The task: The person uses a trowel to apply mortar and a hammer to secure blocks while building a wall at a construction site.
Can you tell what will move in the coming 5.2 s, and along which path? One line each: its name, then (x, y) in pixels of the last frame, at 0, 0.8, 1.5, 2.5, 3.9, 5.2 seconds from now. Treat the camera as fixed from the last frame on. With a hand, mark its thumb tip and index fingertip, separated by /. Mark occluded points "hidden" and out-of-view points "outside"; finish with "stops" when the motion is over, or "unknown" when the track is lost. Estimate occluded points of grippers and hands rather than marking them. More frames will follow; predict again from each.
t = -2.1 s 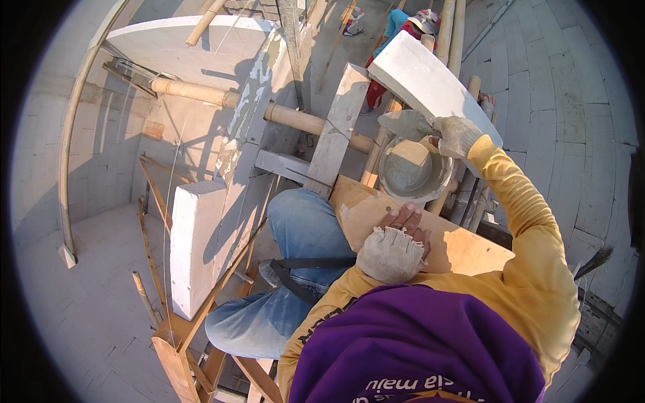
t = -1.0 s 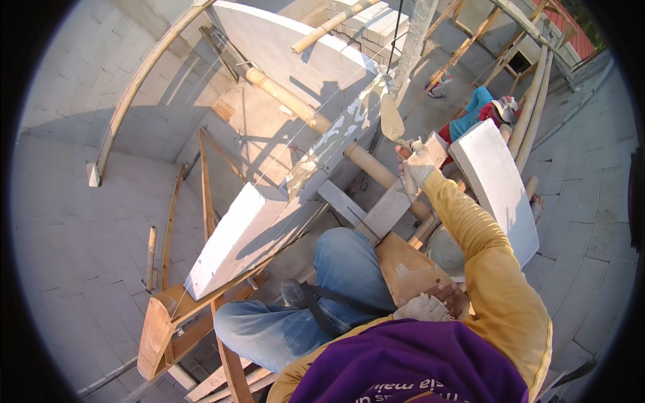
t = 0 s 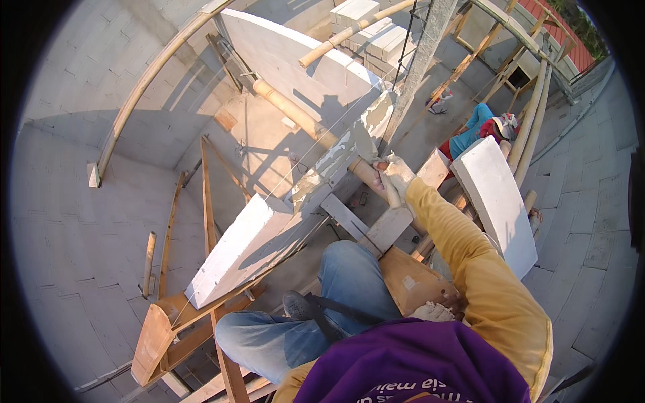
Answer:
mortar trowel with wooden handle: (367, 149) (473, 256) (360, 191) (287, 213) (302, 216) (295, 201)
right hand: (377, 163)/(377, 167) (472, 283)/(471, 274) (383, 219)/(382, 212) (294, 262)/(298, 254) (326, 263)/(327, 261) (303, 245)/(305, 241)

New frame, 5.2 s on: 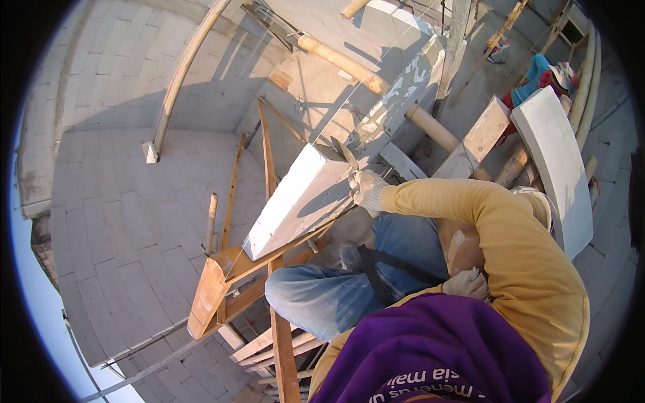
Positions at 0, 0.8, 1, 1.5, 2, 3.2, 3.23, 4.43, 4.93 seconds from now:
mortar trowel with wooden handle: (347, 156) (537, 228) (520, 234) stops
white lightweight concrete block: (557, 164) (557, 164) (557, 164) (557, 164) (557, 164) (557, 164) (557, 164) (548, 173) (550, 172)
right hand: (355, 198)/(357, 195) (545, 255)/(548, 250) (531, 246)/(533, 243) (528, 248)/(517, 253) (514, 255)/(512, 261) (506, 265)/(508, 265) (514, 257)/(516, 256) (550, 181)/(531, 188) (556, 184)/(542, 188)

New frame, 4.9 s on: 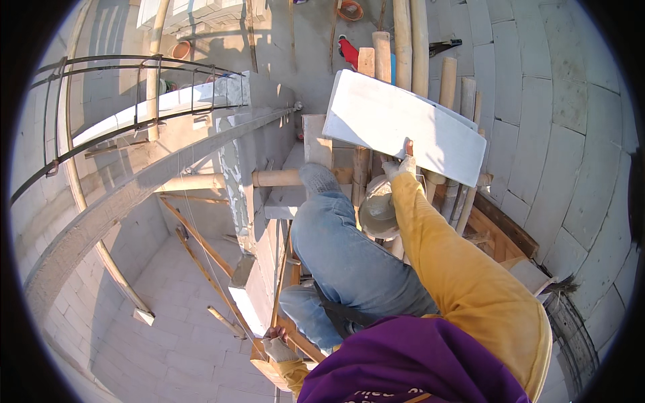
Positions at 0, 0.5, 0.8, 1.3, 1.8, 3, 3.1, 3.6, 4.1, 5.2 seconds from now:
white lightweight concrete block: (403, 126) (406, 126) (406, 111) (404, 111) (385, 90) (190, 316) (188, 336) (159, 310) (187, 254) (222, 226)
left hand: (267, 326)/(271, 326) (285, 332)/(287, 332) (296, 340)/(298, 339) (313, 343)/(315, 342) (317, 346)/(318, 346) (285, 330)/(288, 327) (286, 331)/(288, 329) (288, 336)/(291, 335) (292, 340)/(291, 340) (288, 343)/(287, 343)
right hand: (413, 143)/(404, 143) (418, 122)/(411, 128) (419, 102)/(411, 109) (429, 112)/(432, 117) (440, 125)/(433, 89) (223, 345)/(162, 341) (208, 363)/(155, 354) (163, 322)/(137, 326) (172, 248)/(147, 248) (207, 210)/(188, 212)

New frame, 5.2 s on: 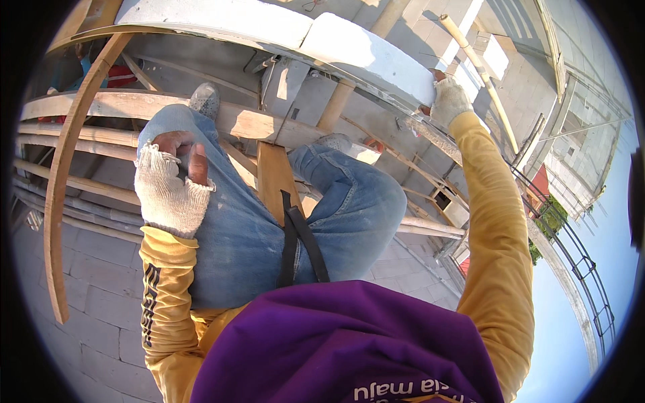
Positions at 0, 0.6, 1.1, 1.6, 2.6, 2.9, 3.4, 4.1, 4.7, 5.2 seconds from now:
white lightweight concrete block: (371, 58) (366, 55) (361, 60) (358, 62) (396, 90) stops
claw hammer with wooden handle: hidden hidden hidden hidden hidden hidden hidden hidden (271, 387) (237, 367)
left hand: (199, 146)/(188, 136) (198, 148)/(188, 135) (200, 144)/(190, 132) (203, 143)/(191, 130) (199, 137)/(188, 127) (200, 131)/(188, 123) (196, 107)/(184, 99) (177, 190)/(160, 167) (440, 199)/(451, 184) (441, 210)/(445, 194)
right hand: (427, 108)/(433, 76) (415, 108)/(422, 75) (410, 109)/(415, 77) (405, 108)/(410, 77) (476, 60)/(487, 45) (535, 220)/(557, 208) (342, 261)/(344, 258) (317, 235)/(319, 228) (330, 385)/(326, 383) (232, 348)/(224, 346)

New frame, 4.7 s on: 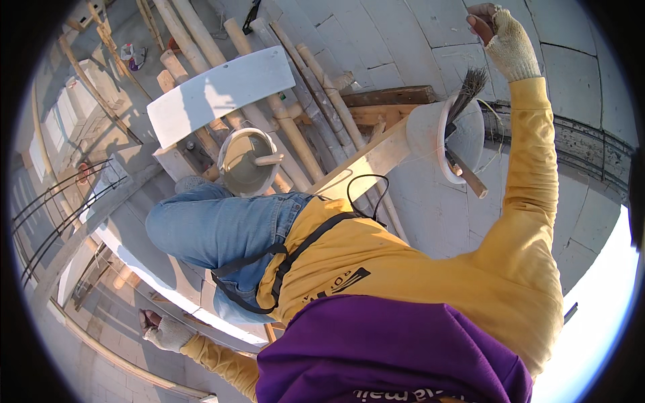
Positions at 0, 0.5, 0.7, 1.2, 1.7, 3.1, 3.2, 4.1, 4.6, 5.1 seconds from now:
claw hammer with wooden handle: (466, 173) (457, 168) (451, 160) (477, 162) (551, 152) (93, 236) (95, 233) (139, 214) (140, 216) (133, 214)
left hand: (151, 314)/(143, 313) (138, 295)/(134, 290) (157, 311)/(155, 306) (161, 296)/(158, 294) (167, 294)/(164, 297) (182, 275)/(165, 278) stops
right hand: (470, 14)/(471, 14) (446, 141)/(446, 147) (445, 139)/(446, 145) (483, 135)/(478, 144) (512, 81)/(501, 84) (91, 239)/(89, 231) (92, 237)/(89, 230) (142, 222)/(143, 231) (139, 211)/(140, 221) (130, 209)/(135, 222)

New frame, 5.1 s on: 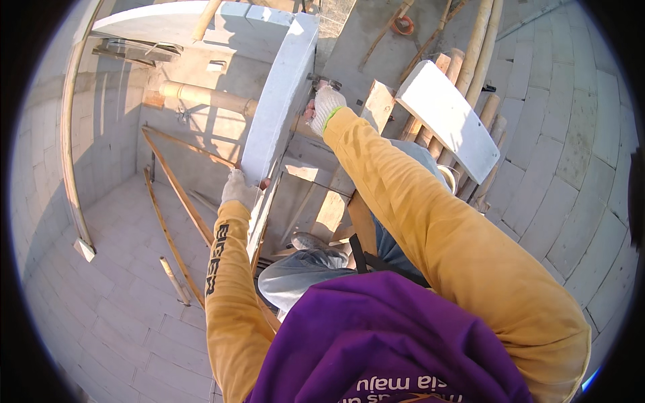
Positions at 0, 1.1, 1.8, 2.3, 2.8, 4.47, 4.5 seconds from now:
claw hammer with wooden handle: (319, 89) (387, 90) (376, 91) (330, 2) (397, 82) (321, 68) (320, 72)
left hand: (256, 183)/(241, 166) (271, 182)/(243, 165) stops
right hand: (327, 83)/(314, 95) (399, 118)/(412, 123) (400, 121)/(414, 127) (374, 80)/(373, 77) (398, 119)/(414, 130) (355, 93)/(364, 89) (355, 94)/(364, 89)

